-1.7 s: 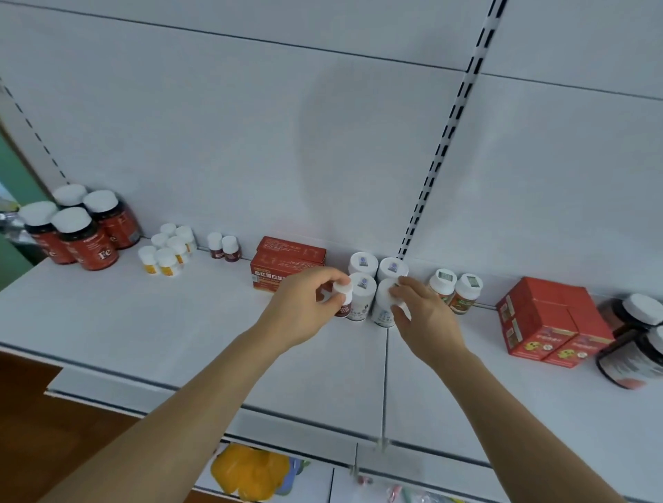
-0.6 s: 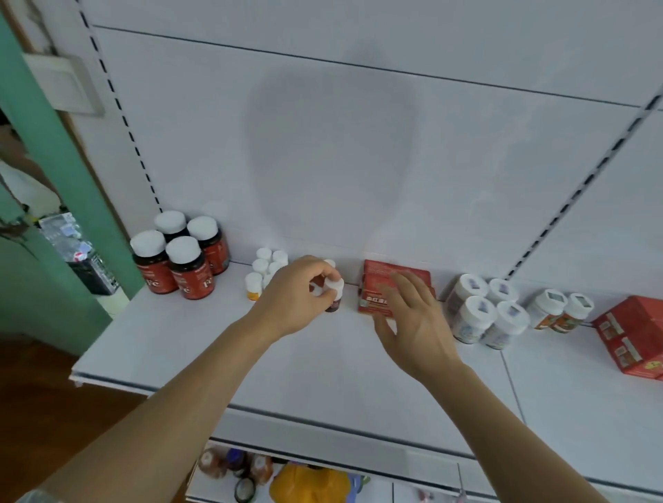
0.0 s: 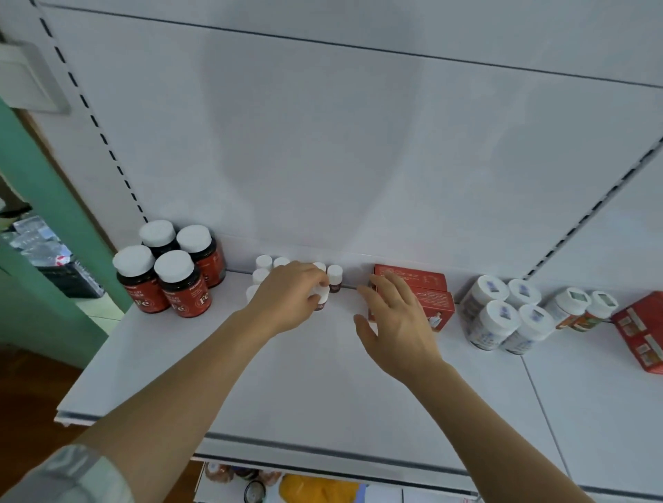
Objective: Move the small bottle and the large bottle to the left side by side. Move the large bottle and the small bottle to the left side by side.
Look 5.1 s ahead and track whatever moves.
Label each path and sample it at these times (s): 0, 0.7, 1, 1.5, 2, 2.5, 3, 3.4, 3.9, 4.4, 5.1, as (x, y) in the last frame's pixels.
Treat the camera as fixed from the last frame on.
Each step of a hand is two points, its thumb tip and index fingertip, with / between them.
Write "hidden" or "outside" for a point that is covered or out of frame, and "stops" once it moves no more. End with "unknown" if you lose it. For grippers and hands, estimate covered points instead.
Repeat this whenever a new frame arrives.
left hand: (311, 291)/(323, 293) (304, 294)/(314, 293) (301, 292)/(311, 291) (331, 285)/(332, 276) (464, 330)/(453, 290) outside outside outside outside outside outside
right hand: (361, 316)/(366, 290) (354, 302)/(361, 281) (354, 302)/(361, 281) (369, 306)/(383, 278) (494, 367)/(522, 332) outside outside outside outside outside outside

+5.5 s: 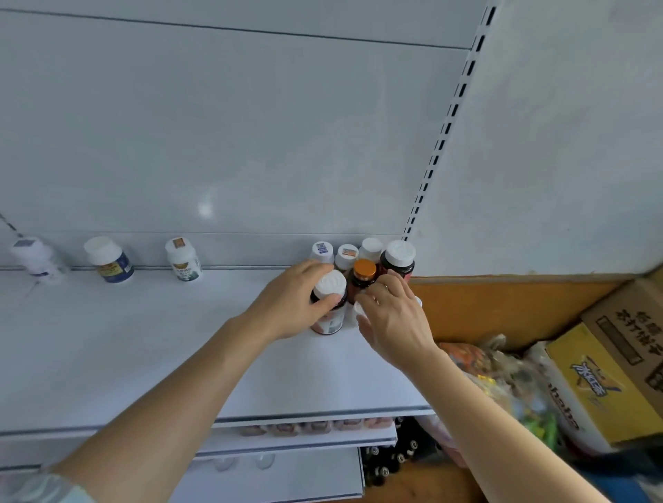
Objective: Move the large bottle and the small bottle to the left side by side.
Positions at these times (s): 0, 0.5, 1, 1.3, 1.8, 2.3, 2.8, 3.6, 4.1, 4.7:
large dark bottle with pink and white label: (328, 304) (298, 311) (181, 361) (32, 404) outside outside outside outside outside outside
small dark red bottle with white cap: (360, 311) (333, 303) (220, 339) (77, 379) outside outside outside outside outside outside
left hand: (339, 295)/(334, 263) (316, 275)/(305, 261) (175, 311)/(180, 295) outside/(13, 332) outside outside outside outside outside outside
right hand: (366, 310)/(368, 308) (326, 290)/(327, 282) (201, 334)/(214, 317) (45, 373)/(59, 361) outside outside outside outside outside outside

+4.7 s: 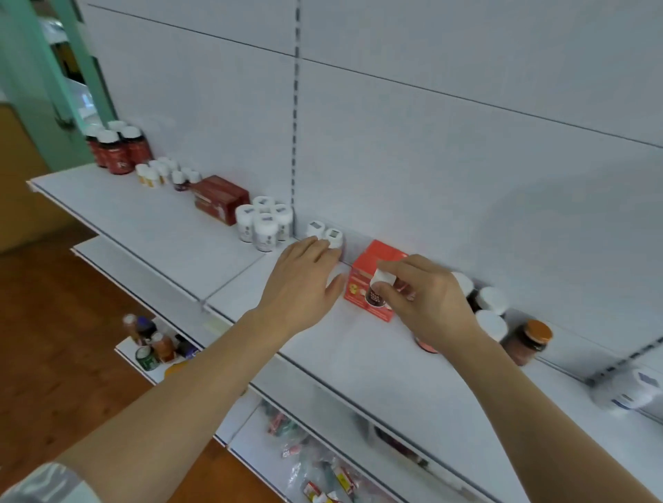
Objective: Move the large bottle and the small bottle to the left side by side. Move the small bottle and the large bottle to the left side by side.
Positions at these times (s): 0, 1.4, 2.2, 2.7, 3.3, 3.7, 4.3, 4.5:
small dark red bottle with white cap: (379, 289) (169, 176) (185, 184) (182, 181) (182, 181) (182, 181) hidden hidden
left hand: (340, 276)/(333, 259) (126, 173)/(132, 168) (158, 163)/(165, 166) (160, 160)/(166, 166) (161, 161)/(169, 162) (177, 169)/(196, 160) (245, 296)/(290, 277) (316, 373)/(369, 352)
right hand: (378, 285)/(379, 266) (170, 176)/(177, 170) (188, 186)/(192, 183) (189, 183)/(188, 181) (181, 173)/(188, 174) (179, 181)/(205, 182) (230, 335)/(288, 353) (297, 427)/(369, 472)

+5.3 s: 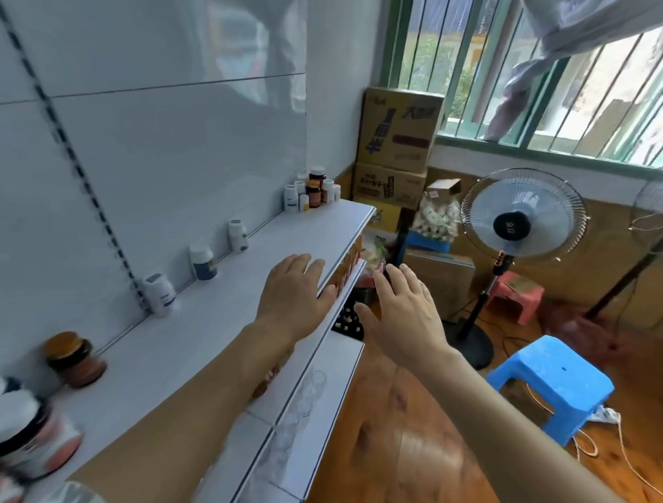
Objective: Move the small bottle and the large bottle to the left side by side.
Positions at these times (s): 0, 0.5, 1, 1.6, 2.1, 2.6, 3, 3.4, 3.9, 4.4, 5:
white bottle with blue-striped label: (291, 198) (291, 198) (291, 198) (296, 194) (292, 194) (288, 204) (277, 241) (256, 244) (201, 244) (193, 264) (196, 262)
small white bottle with yellow label: (304, 203) (304, 203) (304, 203) (304, 205) (302, 198) (291, 204) (279, 239) (250, 248) (236, 264) (234, 271) (239, 261)
left hand: (331, 284)/(320, 258) (328, 212)/(315, 202) (301, 194)/(292, 190) (293, 194)/(289, 192) (283, 187)/(277, 185) (274, 192)/(268, 192) (262, 230)/(253, 230) (235, 237)/(228, 238) (191, 247)/(172, 240) (186, 270)/(174, 269) (179, 271)/(170, 271)
right hand: (358, 300)/(377, 266) (353, 223)/(356, 201) (321, 199)/(317, 188) (316, 211)/(312, 204) (304, 189)/(300, 187) (292, 193)/(285, 192) (278, 229)/(271, 228) (251, 237)/(243, 236) (241, 258)/(224, 255) (237, 268)/(221, 262) (244, 256)/(231, 252)

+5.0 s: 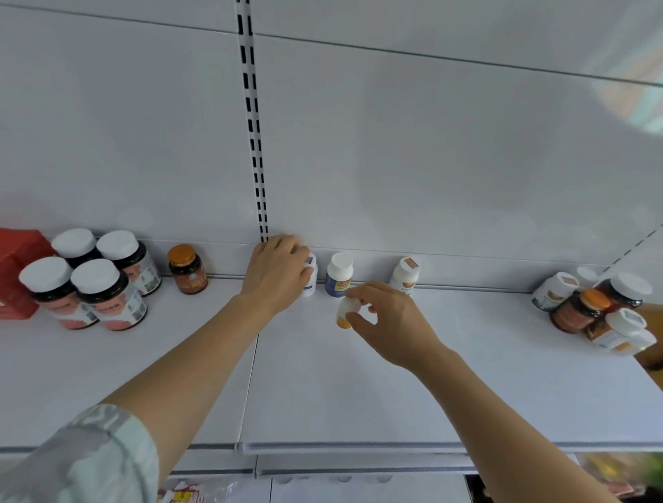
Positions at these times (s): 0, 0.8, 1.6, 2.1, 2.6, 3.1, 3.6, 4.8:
small white bottle with yellow label: (348, 312) (110, 356) outside outside outside outside outside outside
left hand: (302, 267)/(299, 261) (62, 353)/(45, 332) outside outside outside outside outside outside
right hand: (351, 313)/(346, 296) (127, 351)/(122, 332) outside outside outside outside outside outside

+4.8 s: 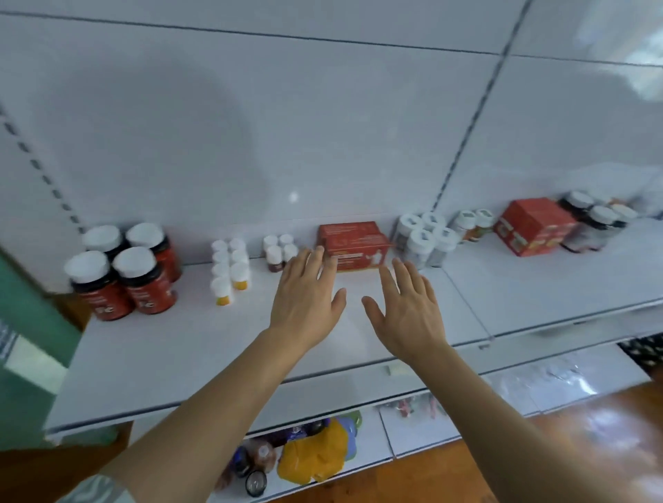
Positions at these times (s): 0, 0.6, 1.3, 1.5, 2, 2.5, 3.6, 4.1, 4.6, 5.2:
left hand: (343, 284)/(331, 252) (641, 304)/(623, 268) outside outside outside outside outside outside outside outside
right hand: (367, 295)/(386, 267) outside outside outside outside outside outside outside outside outside

